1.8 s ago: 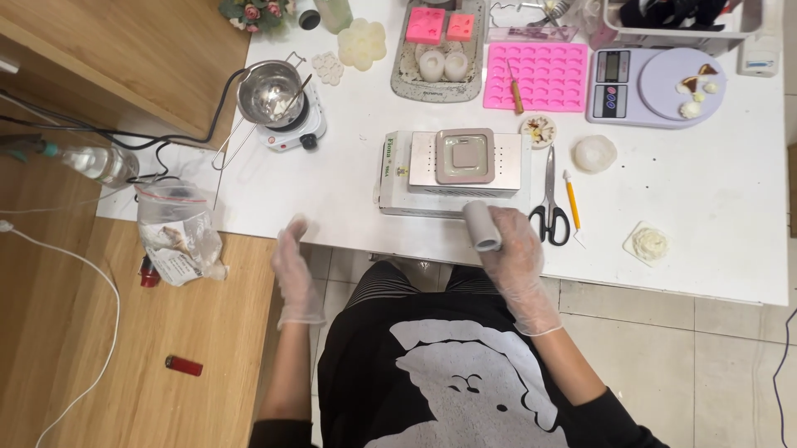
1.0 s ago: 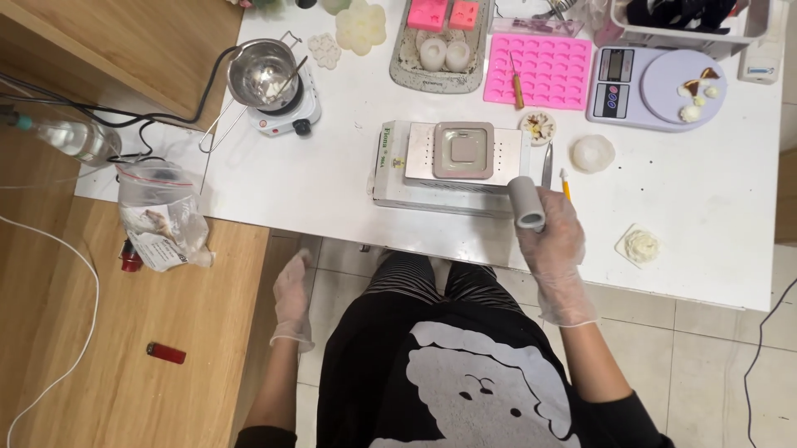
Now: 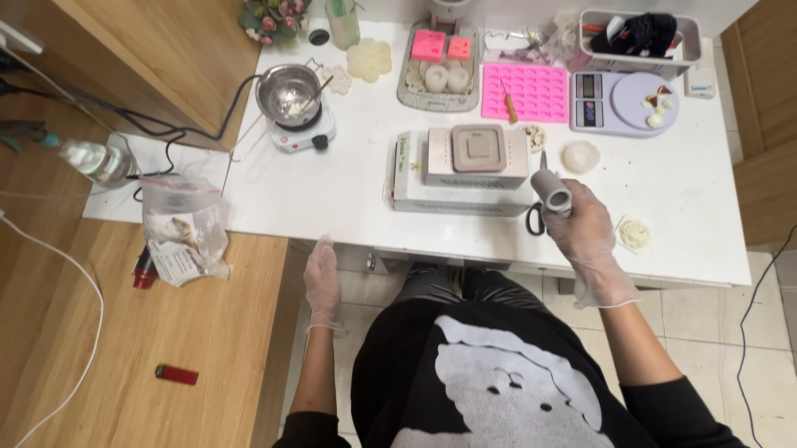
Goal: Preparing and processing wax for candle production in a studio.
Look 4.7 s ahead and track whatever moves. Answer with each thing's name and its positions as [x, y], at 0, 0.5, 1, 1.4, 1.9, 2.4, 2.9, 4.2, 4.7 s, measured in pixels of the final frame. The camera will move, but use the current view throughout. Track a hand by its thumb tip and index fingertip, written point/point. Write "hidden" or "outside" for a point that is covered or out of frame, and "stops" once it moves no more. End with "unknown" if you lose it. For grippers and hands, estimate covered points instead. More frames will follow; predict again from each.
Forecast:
grey handheld fan: [552, 192] [510, 99] [482, 92] [479, 90] [484, 86] [486, 84] [458, 90] outside [545, 124]
left hand: [328, 248]/[327, 238] [367, 199]/[347, 182] [374, 194]/[349, 174] [377, 193]/[350, 173] [375, 195]/[350, 176] [376, 195]/[351, 175] [376, 194]/[352, 173] [373, 186]/[350, 167] [372, 190]/[351, 176]
right hand: [544, 206]/[559, 184] [503, 123]/[506, 108] [477, 110]/[481, 99] [478, 105]/[480, 95] [484, 102]/[484, 91] [485, 104]/[485, 89] [455, 103]/[460, 96] outside [537, 119]/[543, 111]

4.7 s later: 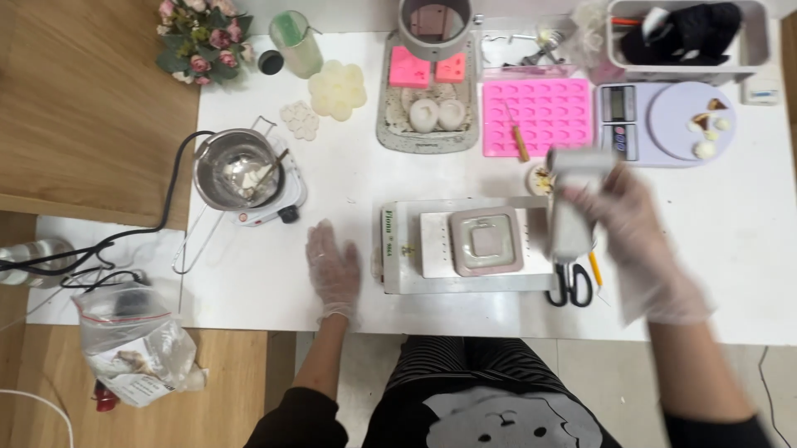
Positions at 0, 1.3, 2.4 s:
grey handheld fan: [574, 193] [535, 248] [528, 246]
flat white Fiona box: [405, 249] [403, 255] [415, 271]
perforated silver metal block: [437, 244] [426, 246] [506, 244]
square pinkish-grey mold: [486, 241] [473, 238] [462, 238]
left hand: [352, 241]/[325, 223] [384, 247]/[369, 229] [466, 289]/[434, 192]
right hand: [564, 191]/[570, 168] [555, 237]/[549, 223] [536, 243]/[548, 219]

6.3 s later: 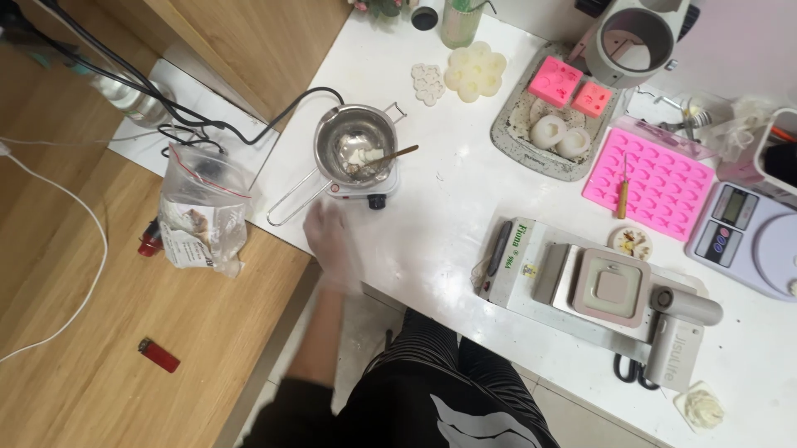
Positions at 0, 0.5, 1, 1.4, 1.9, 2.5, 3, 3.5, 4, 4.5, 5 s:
small round white mold: [547, 132] [529, 131] [468, 170] [455, 181] [437, 197] stops
small round white mold: [574, 143] [574, 143] [574, 143] [574, 143] [568, 140] [547, 148] [447, 244] [445, 236] stops
left hand: [334, 208]/[322, 201] [534, 156]/[527, 95] [469, 186]/[465, 149] [489, 197]/[485, 160] [562, 157]/[561, 111] [540, 174]/[542, 122] [455, 258]/[439, 224] [449, 269]/[421, 222] [317, 182]/[285, 152] [309, 161]/[326, 184] [308, 238]/[288, 215]

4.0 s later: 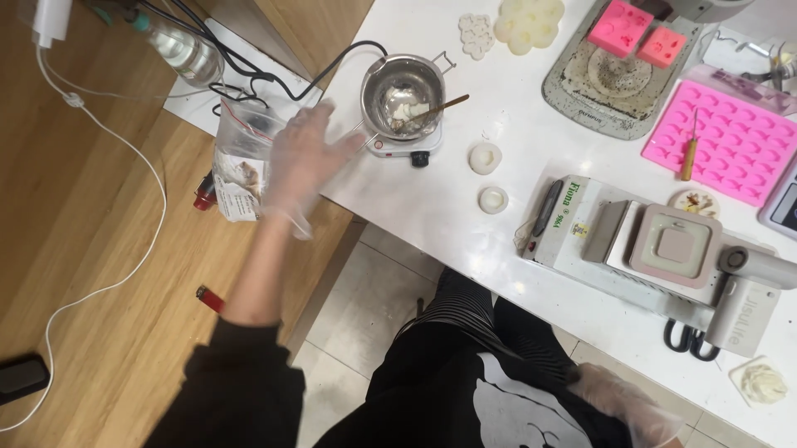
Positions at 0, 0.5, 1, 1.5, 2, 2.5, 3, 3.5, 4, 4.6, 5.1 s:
steel melting pot with wire handle: [402, 97] [402, 99] [418, 95] [418, 95] [418, 95] [421, 91] stops
long bronze stirring spoon: [438, 109] [438, 109] [438, 109] [438, 109] [438, 109] [438, 109] [438, 109] [438, 109] [438, 109] [419, 87] [417, 91]
black hot plate knob: [420, 158] [420, 158] [420, 158] [432, 156] [433, 157] [433, 153] [433, 153] [437, 156] [430, 153] stops
left hand: [368, 133]/[336, 103] [359, 113]/[373, 140] [351, 196]/[333, 173] [361, 195]/[337, 172] stops
right hand: [552, 366]/[558, 368] [522, 338]/[525, 319] [424, 172]/[437, 168] [449, 163]/[429, 168] [444, 165]/[425, 167] [372, 177]/[365, 169] [381, 172]/[376, 177] [447, 166]/[432, 168] [470, 157]/[465, 160] [446, 87]/[442, 83] [445, 101]/[441, 97]

